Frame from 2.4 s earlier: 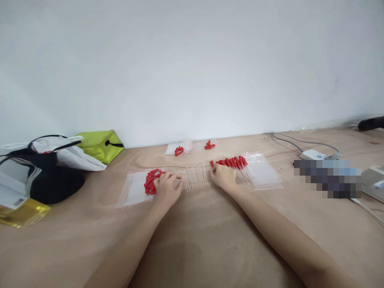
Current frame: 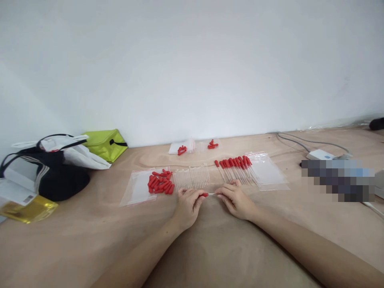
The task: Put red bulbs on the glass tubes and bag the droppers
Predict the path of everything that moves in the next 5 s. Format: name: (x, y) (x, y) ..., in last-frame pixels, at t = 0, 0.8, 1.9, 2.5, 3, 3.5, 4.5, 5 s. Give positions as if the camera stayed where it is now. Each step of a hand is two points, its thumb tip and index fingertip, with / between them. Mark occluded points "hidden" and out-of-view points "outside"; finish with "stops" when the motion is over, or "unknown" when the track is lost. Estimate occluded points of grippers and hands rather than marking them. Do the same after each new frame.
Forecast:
red rubber bulb: (204, 194) (204, 198) (207, 185) (222, 163) hidden hidden hidden hidden
glass tube: hidden hidden hidden hidden hidden (207, 173) (217, 194) (216, 198)
left hand: (203, 195)/(207, 197) (206, 198)/(207, 201) (203, 199)/(201, 184) (201, 198)/(203, 196) (191, 187)/(190, 187) (165, 183)/(161, 187) (206, 197)/(209, 197) (209, 201)/(210, 204)
right hand: (221, 196)/(216, 197) (223, 195)/(214, 197) (219, 188)/(219, 191) (221, 167)/(224, 168) (210, 171)/(212, 169) (212, 173)/(212, 169) (222, 197)/(216, 195) (222, 195)/(213, 197)

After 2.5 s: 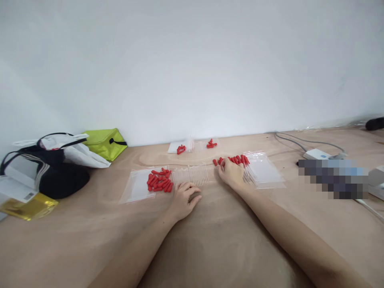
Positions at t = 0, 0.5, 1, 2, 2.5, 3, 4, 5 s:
red rubber bulb: hidden hidden hidden (204, 193) (206, 199) (203, 200) (228, 157) hidden
glass tube: hidden hidden (206, 171) (215, 192) (214, 196) (213, 198) (233, 167) hidden
left hand: (200, 196)/(201, 194) (189, 185)/(188, 186) (164, 181)/(160, 186) (204, 195)/(207, 195) (207, 199)/(208, 202) (207, 200)/(207, 202) (198, 192)/(199, 182) (169, 176)/(165, 177)
right hand: (220, 165)/(222, 167) (209, 170)/(210, 168) (211, 172)/(211, 168) (219, 195)/(214, 193) (219, 193)/(211, 195) (218, 196)/(215, 201) (232, 165)/(231, 164) (207, 170)/(209, 166)

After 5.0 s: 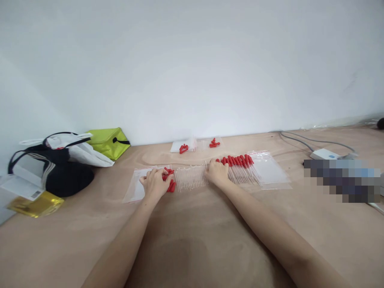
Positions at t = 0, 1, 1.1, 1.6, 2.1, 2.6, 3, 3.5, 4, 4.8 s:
red rubber bulb: hidden (210, 194) (210, 193) (208, 191) (207, 192) (207, 197) (205, 201) (208, 175) (224, 160) hidden
glass tube: (208, 171) (226, 183) (225, 185) (221, 191) (219, 192) (216, 196) (215, 199) (217, 182) hidden hidden
left hand: (172, 175)/(168, 176) (205, 193)/(204, 194) (208, 197)/(206, 194) (208, 193)/(209, 193) (208, 194)/(211, 196) (211, 198)/(211, 203) (212, 201)/(211, 202) (202, 190)/(201, 180) (201, 194)/(200, 179) (165, 171)/(166, 168)
right hand: (210, 169)/(212, 166) (231, 186)/(225, 185) (232, 189)/(227, 188) (227, 192)/(224, 192) (224, 193)/(219, 195) (224, 194)/(218, 197) (220, 197)/(218, 202) (219, 187)/(218, 192) (224, 168)/(225, 167) (219, 174)/(222, 178)

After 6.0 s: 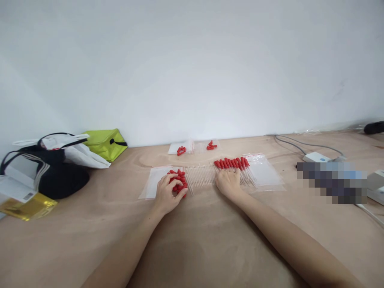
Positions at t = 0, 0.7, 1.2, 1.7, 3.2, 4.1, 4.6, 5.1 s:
red rubber bulb: hidden hidden (198, 205) (199, 197) (197, 204) (199, 199) (215, 164) hidden
glass tube: hidden (217, 196) (212, 198) (209, 197) (208, 202) (205, 200) hidden hidden
left hand: (185, 188)/(182, 188) (183, 195)/(182, 197) (199, 204)/(201, 204) (200, 199)/(201, 199) (203, 205)/(203, 206) (202, 200)/(203, 199) (186, 191)/(185, 190) (185, 190)/(185, 187)
right hand: (223, 177)/(221, 180) (227, 195)/(230, 195) (215, 196)/(219, 197) (213, 196)/(216, 198) (209, 199)/(211, 205) (209, 201)/(207, 202) (218, 169)/(218, 170) (215, 171)/(217, 173)

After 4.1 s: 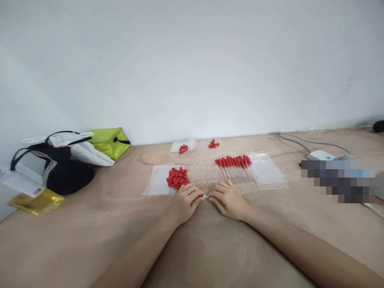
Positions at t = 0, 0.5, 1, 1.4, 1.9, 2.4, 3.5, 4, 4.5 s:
red rubber bulb: (200, 196) (217, 162) hidden hidden hidden hidden hidden hidden hidden
red rubber bulb: hidden hidden (186, 186) (189, 188) (191, 190) (194, 193) (196, 204) (198, 203) (215, 164)
glass tube: hidden hidden hidden hidden (219, 184) (207, 192) (208, 201) (208, 201) (221, 172)
left hand: (203, 197)/(205, 196) (188, 188)/(187, 187) (187, 187)/(187, 185) (189, 190)/(192, 186) (191, 192)/(194, 187) (194, 195)/(198, 192) (202, 204)/(202, 205) (203, 204)/(203, 204) (194, 192)/(190, 185)
right hand: (211, 198)/(209, 199) (220, 167)/(220, 168) (217, 169)/(218, 171) (218, 169)/(218, 171) (224, 187)/(217, 184) (219, 195)/(209, 194) (215, 199)/(214, 205) (211, 201)/(212, 207) (220, 171)/(220, 171)

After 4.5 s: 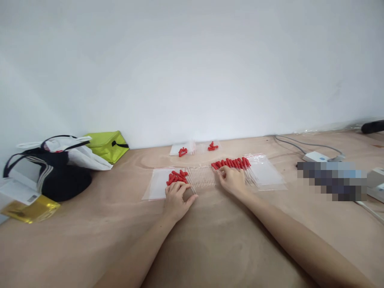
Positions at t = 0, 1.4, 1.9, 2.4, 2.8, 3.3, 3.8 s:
red rubber bulb: hidden (195, 194) (199, 197) (200, 204) (198, 206) (199, 201) (214, 165)
glass tube: hidden (217, 185) (210, 196) (211, 201) (209, 203) (208, 202) (221, 172)
left hand: (195, 195)/(191, 189) (194, 196)/(199, 194) (198, 199)/(201, 198) (203, 203)/(204, 206) (204, 206)/(203, 208) (202, 201)/(204, 201) (193, 196)/(189, 190)
right hand: (220, 174)/(220, 174) (222, 187)/(217, 186) (221, 199)/(211, 197) (220, 199)/(211, 201) (216, 202)/(212, 206) (212, 201)/(212, 205) (221, 173)/(222, 175)

